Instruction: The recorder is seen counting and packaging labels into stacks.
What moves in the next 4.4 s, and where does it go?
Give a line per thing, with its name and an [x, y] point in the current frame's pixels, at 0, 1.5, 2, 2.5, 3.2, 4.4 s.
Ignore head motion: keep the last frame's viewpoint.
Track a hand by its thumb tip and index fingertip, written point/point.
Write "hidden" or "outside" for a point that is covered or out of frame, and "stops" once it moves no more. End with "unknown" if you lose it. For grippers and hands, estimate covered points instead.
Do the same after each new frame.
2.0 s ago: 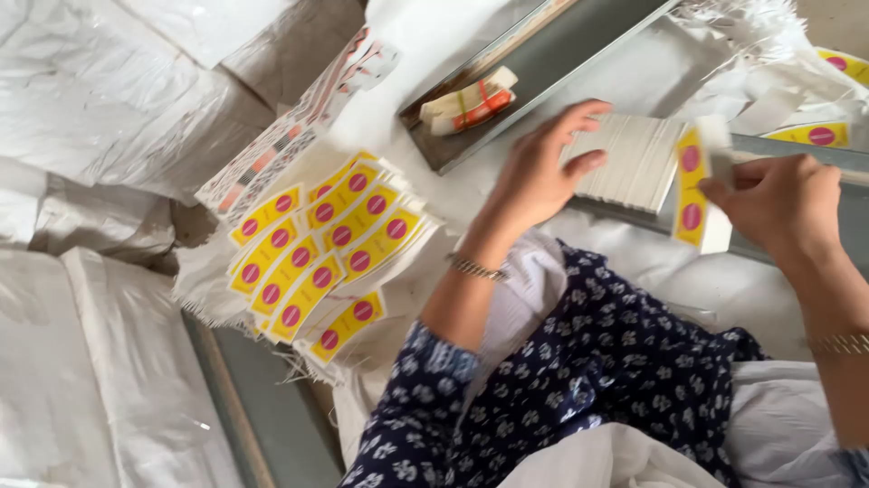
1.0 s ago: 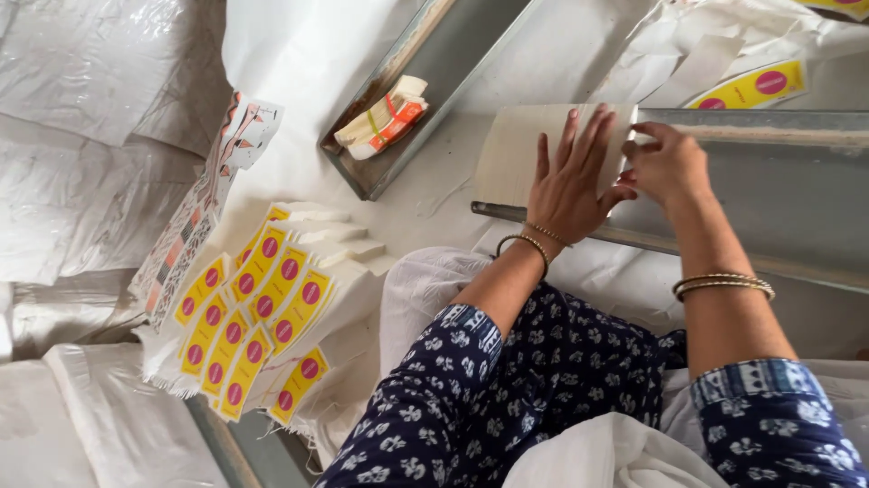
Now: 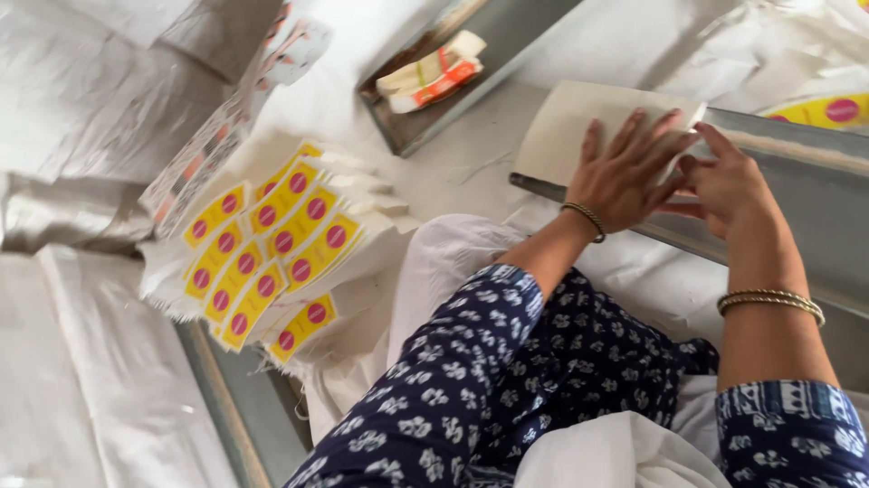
stack of yellow labels: [682, 152] [663, 151] hidden hidden hidden hidden
stack of yellow labels: [300, 225] [300, 225] [300, 225] [300, 225] [283, 232] [288, 219]
left hand: [686, 183]/[690, 130] [613, 207]/[659, 130] [579, 156]/[570, 80] [341, 277]/[308, 230] [329, 257]/[306, 224] [244, 252]/[215, 230]
right hand: [682, 163]/[694, 126] [654, 181]/[691, 115] [643, 158]/[673, 107] [629, 167]/[651, 142] [461, 272]/[455, 207] [252, 195]/[287, 176]

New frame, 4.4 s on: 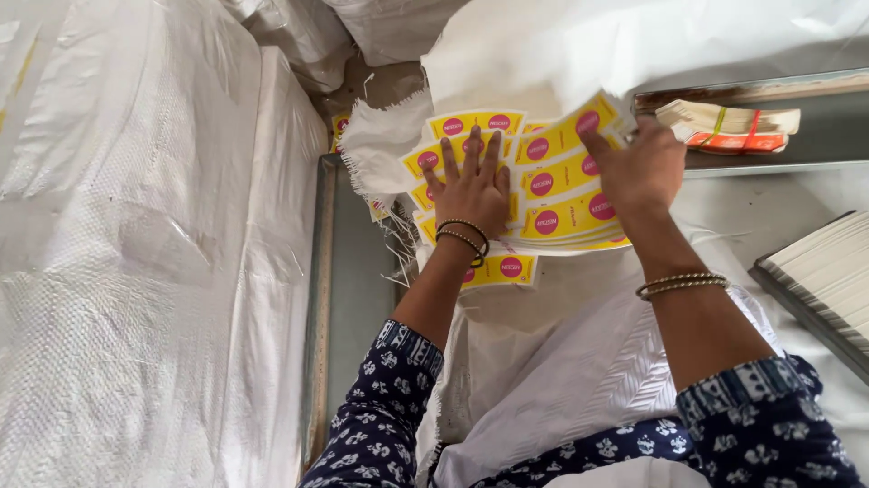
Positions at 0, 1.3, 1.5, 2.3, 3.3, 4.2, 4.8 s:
stack of yellow labels: [573, 176] [741, 114] [744, 180] outside outside outside outside
left hand: [504, 172]/[494, 134] [499, 173]/[496, 132] [496, 174]/[490, 142] [730, 468]/[757, 450] outside outside/[866, 457] outside/[843, 440]
right hand: [580, 136]/[619, 143] [724, 161]/[728, 173] unknown

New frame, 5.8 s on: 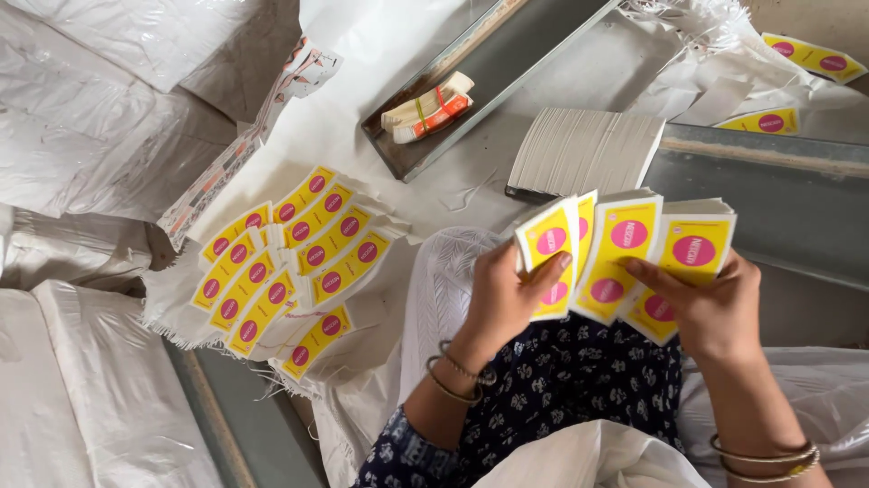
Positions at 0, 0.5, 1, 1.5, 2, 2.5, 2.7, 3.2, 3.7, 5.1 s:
stack of yellow labels: [619, 263] [573, 258] [548, 280] [566, 303] [576, 296] [579, 297] [554, 285] [552, 268] [641, 235] [453, 312]
left hand: [561, 258]/[551, 243] [487, 227]/[506, 213] [507, 269]/[500, 229] [543, 282]/[522, 246] [555, 278]/[553, 261] [530, 273]/[530, 247] [518, 256]/[523, 237] [539, 276]/[519, 242] [432, 247]/[420, 217] [353, 348]/[359, 288]
right hand: [634, 268]/[642, 250] [622, 260]/[627, 244] [583, 270]/[585, 269] [594, 274]/[582, 270] [611, 270]/[601, 261] [633, 267]/[614, 257] [609, 267]/[592, 252] [583, 276]/[588, 256] [634, 253]/[641, 237] [466, 336]/[456, 289]

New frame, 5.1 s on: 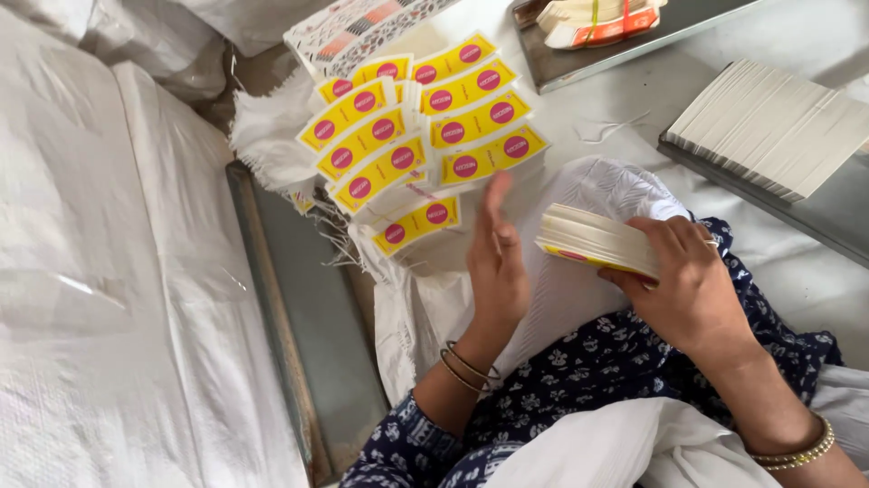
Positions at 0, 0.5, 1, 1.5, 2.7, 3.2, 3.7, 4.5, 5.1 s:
stack of yellow labels: [608, 244] [654, 257] [633, 255] [643, 263] [620, 231] [616, 236] [636, 240] [658, 247] [631, 233]
left hand: [526, 235]/[531, 180] [650, 244]/[641, 202] [642, 243]/[633, 204] [648, 257]/[637, 211] [500, 228]/[521, 183] [512, 227]/[540, 180] [606, 203]/[597, 188] [639, 222]/[623, 216] [623, 204]/[615, 186]
right hand: [608, 274]/[628, 221] [616, 279]/[631, 228] [684, 280]/[681, 228] [791, 264]/[720, 212] [646, 257]/[659, 201] [626, 255]/[636, 211] [627, 263]/[672, 215] [756, 257]/[690, 207] [605, 277]/[642, 182]

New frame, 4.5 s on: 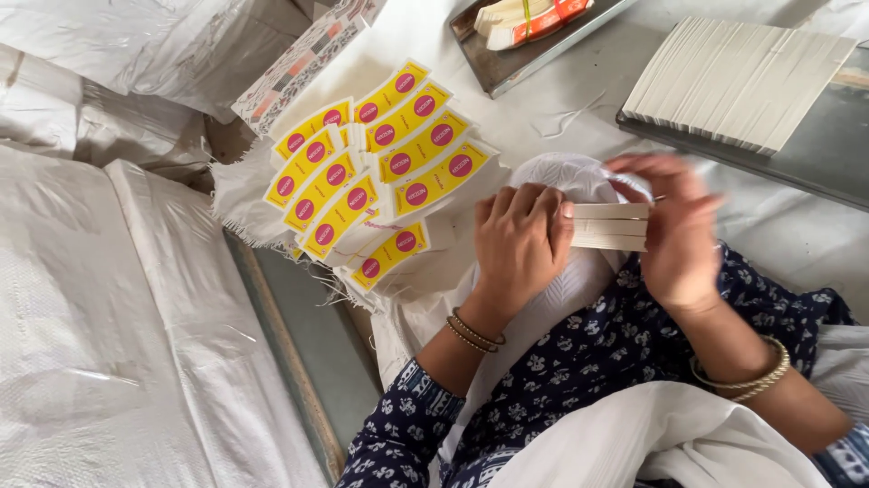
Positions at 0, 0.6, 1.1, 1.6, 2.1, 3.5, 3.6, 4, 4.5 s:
stack of yellow labels: [587, 225] [565, 215] [772, 114] [818, 101] [685, 129] [559, 228] [559, 229] [563, 234] [582, 234]
left hand: [566, 204]/[555, 200] [549, 190]/[541, 174] [619, 302]/[603, 292] [597, 228]/[604, 210] [543, 183]/[568, 170] [441, 240]/[463, 180] [458, 253]/[482, 193] [593, 280]/[550, 177] [599, 274]/[558, 184]
right hand: [663, 219]/[608, 180] [554, 261]/[562, 166] [755, 148]/[796, 121] [795, 141]/[854, 110] [677, 178]/[730, 144] [560, 255]/[579, 197] [556, 254]/[580, 193] [567, 259]/[575, 203] [694, 196]/[614, 176]

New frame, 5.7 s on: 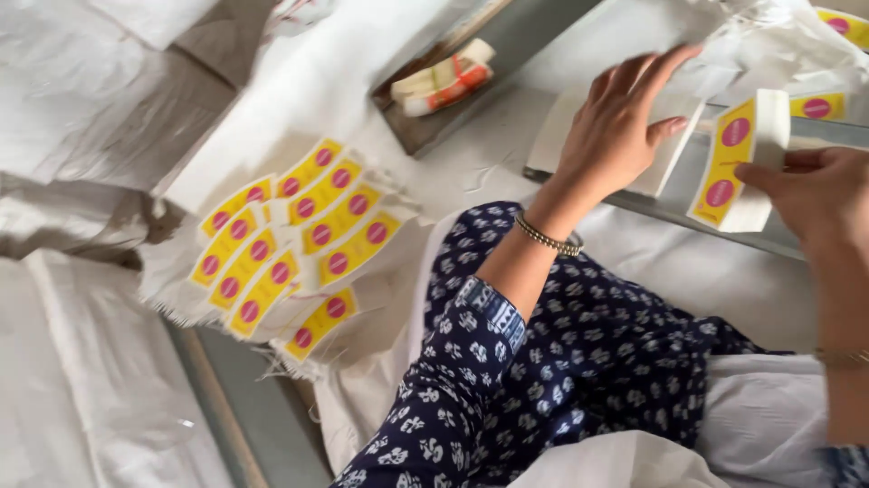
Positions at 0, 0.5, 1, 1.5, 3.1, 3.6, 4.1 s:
stack of yellow labels: [262, 259] [262, 259] [262, 259] [262, 259] [262, 259] [271, 264] [290, 278]
left hand: [680, 129]/[688, 51] [691, 197]/[711, 127] [692, 218]/[730, 138] [697, 219]/[741, 138] [270, 347]/[240, 304] [225, 275]/[188, 247] [227, 292]/[201, 252]
right hand: [737, 171]/[768, 168] [708, 158]/[768, 143] [749, 146]/[772, 118] [758, 145]/[773, 120] [509, 233]/[502, 206] [272, 341]/[274, 313] [268, 338]/[285, 308]

